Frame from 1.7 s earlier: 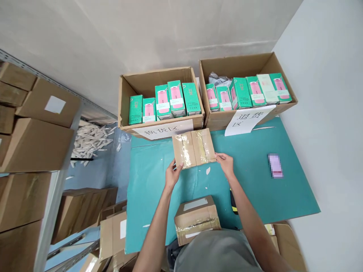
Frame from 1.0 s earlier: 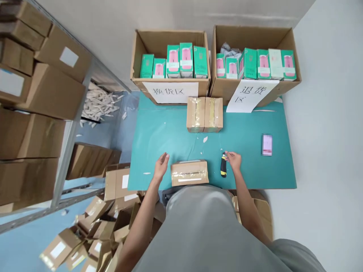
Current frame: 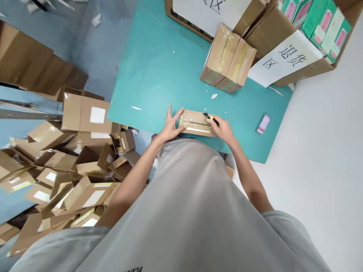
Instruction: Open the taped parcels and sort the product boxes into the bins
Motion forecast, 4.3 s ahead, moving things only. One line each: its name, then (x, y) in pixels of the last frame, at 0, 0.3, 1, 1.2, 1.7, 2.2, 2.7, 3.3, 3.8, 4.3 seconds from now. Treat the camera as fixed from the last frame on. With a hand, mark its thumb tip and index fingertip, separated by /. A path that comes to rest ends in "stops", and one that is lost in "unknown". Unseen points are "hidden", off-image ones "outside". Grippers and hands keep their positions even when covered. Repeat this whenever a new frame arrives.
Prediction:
taped cardboard parcel with white label: (197, 123) (198, 121) (198, 121) (198, 122) (198, 122) (198, 122) (190, 121) (195, 121) (207, 120) (209, 121)
yellow and black utility knife: (213, 119) (190, 122) (191, 120) (190, 120) (193, 121) (233, 129) (228, 127) (226, 127) (231, 120) (211, 132)
left hand: (188, 127)/(182, 109) (186, 126)/(184, 111) (185, 126)/(184, 111) (186, 126)/(184, 111) (186, 126)/(183, 110) (185, 125)/(182, 110) (174, 122)/(171, 106) (174, 121)/(170, 105) (191, 111)/(191, 108) (199, 115)/(195, 112)
right hand: (209, 119)/(208, 122) (189, 123)/(193, 120) (189, 120)/(190, 119) (191, 120)/(189, 119) (194, 120)/(191, 120) (224, 127)/(223, 127) (217, 127)/(220, 130) (212, 122)/(215, 124) (221, 118)/(223, 121) (208, 133)/(208, 123)

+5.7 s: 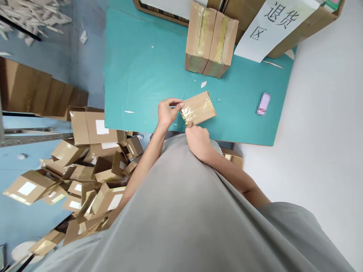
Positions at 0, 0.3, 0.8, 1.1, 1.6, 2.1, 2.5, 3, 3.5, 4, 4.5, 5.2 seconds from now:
yellow and black utility knife: hidden (202, 122) (215, 113) (215, 113) (195, 124) (188, 122) (188, 124) (192, 128) (221, 115) (216, 120) stops
left hand: (182, 104)/(182, 102) (184, 106)/(179, 99) (185, 117)/(180, 106) (186, 118)/(183, 106) (186, 108)/(181, 101) (186, 109)/(183, 104) (187, 109)/(185, 105) (190, 111)/(187, 107) (188, 104)/(186, 99) (213, 116)/(212, 109) (210, 116)/(211, 109) (208, 118)/(209, 112)

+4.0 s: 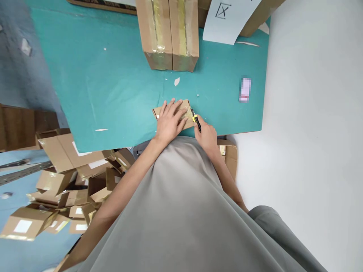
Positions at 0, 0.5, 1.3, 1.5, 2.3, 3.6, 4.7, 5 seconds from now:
taped cardboard parcel with white label: (174, 116) (174, 117) (175, 119) (175, 116) (177, 121) (158, 123) (179, 117) (180, 117)
yellow and black utility knife: (196, 121) (196, 122) (194, 121) (193, 118) (195, 128) (185, 122) (175, 124) (173, 122)
left hand: (191, 119)/(189, 111) (187, 119)/(188, 110) (187, 121)/(187, 114) (187, 120)/(188, 112) (187, 123)/(188, 116) (142, 137)/(131, 123) (169, 132)/(161, 125) (169, 132)/(161, 127)
right hand: (197, 124)/(196, 115) (197, 125)/(196, 114) (197, 128)/(197, 118) (197, 126)/(197, 118) (198, 133)/(197, 126) (180, 117)/(181, 121) (177, 126)/(172, 120) (176, 123)/(173, 121)

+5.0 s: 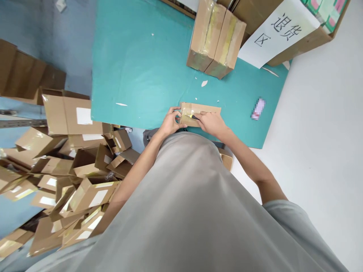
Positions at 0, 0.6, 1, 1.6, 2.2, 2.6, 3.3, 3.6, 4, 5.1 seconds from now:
taped cardboard parcel with white label: (200, 116) (206, 118) (207, 121) (197, 112) (191, 109) (197, 110) (199, 104) (198, 104) (197, 103) (197, 106)
yellow and black utility knife: (196, 118) (204, 116) (220, 124) (234, 134) (214, 122) (216, 114) (194, 119) (192, 117) (189, 112) (217, 111)
left hand: (186, 126)/(180, 119) (190, 123)/(187, 119) (195, 121)/(192, 119) (181, 114)/(177, 114) (183, 99)/(180, 98) (189, 103)/(185, 102) (191, 101)/(182, 100) (191, 101)/(182, 101) (190, 101)/(182, 100) (191, 113)/(185, 99)
right hand: (199, 120)/(195, 116) (207, 120)/(203, 117) (226, 129)/(221, 128) (229, 128)/(228, 132) (207, 116)/(209, 120) (208, 112)/(209, 111) (193, 120)/(192, 109) (193, 120)/(192, 109) (191, 118)/(189, 111) (215, 110)/(215, 104)

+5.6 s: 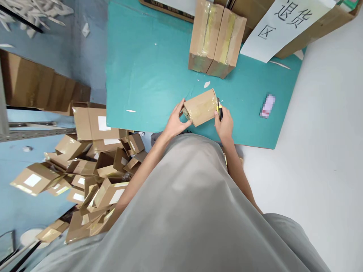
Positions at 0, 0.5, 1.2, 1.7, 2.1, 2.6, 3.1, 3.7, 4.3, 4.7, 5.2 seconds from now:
taped cardboard parcel with white label: (201, 108) (200, 109) (199, 110) (196, 110) (195, 112) (198, 111) (198, 113) (208, 111) (193, 113) (191, 112) (191, 115)
yellow and black utility knife: (220, 111) (219, 115) (218, 119) (215, 119) (214, 120) (222, 132) (224, 130) (227, 129) stops
left hand: (195, 120)/(188, 100) (196, 128)/(188, 120) (216, 116)/(214, 114) (215, 121)/(212, 114) (212, 124)/(212, 116) (210, 119)/(208, 107) (167, 106)/(173, 110) (193, 105)/(190, 107) (179, 117)/(176, 119) (181, 123)/(184, 108) (183, 125)/(183, 116)
right hand: (217, 111)/(217, 106) (217, 114)/(217, 109) (217, 122)/(222, 112) (217, 122)/(220, 109) (215, 126)/(220, 113) (224, 125)/(227, 119) (219, 114)/(228, 107) (231, 113)/(230, 108) (208, 116)/(209, 106) (209, 98)/(209, 101) (197, 111)/(194, 113)

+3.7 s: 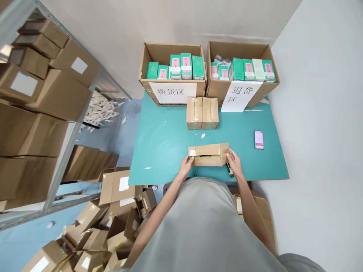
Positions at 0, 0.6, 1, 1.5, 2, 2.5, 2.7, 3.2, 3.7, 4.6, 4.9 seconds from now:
taped cardboard parcel with white label: (208, 155) (196, 159) (195, 159) (195, 161) (195, 159) (194, 162) stops
clear bubble wrap piece: hidden (195, 162) (195, 162) (195, 162) (195, 162) (192, 162) (192, 161) (189, 149) (182, 130) (178, 138) (178, 138)
left hand: (194, 154)/(194, 154) (186, 165)/(184, 167) (188, 169)/(189, 157) (190, 171)/(189, 163) (181, 167)/(181, 157) (180, 163)/(185, 157) (183, 163)/(186, 154) (188, 149)/(190, 141) (181, 138)/(185, 131) (186, 166)/(189, 157) (188, 166)/(190, 156)
right hand: (227, 153)/(226, 148) (209, 159)/(209, 150) (207, 145)/(208, 147) (200, 157)/(197, 159) (214, 160)/(209, 160) (202, 162)/(199, 157) (203, 158)/(200, 159) (197, 146)/(193, 145) (193, 140)/(189, 133) (204, 165)/(201, 158) (204, 164)/(200, 156)

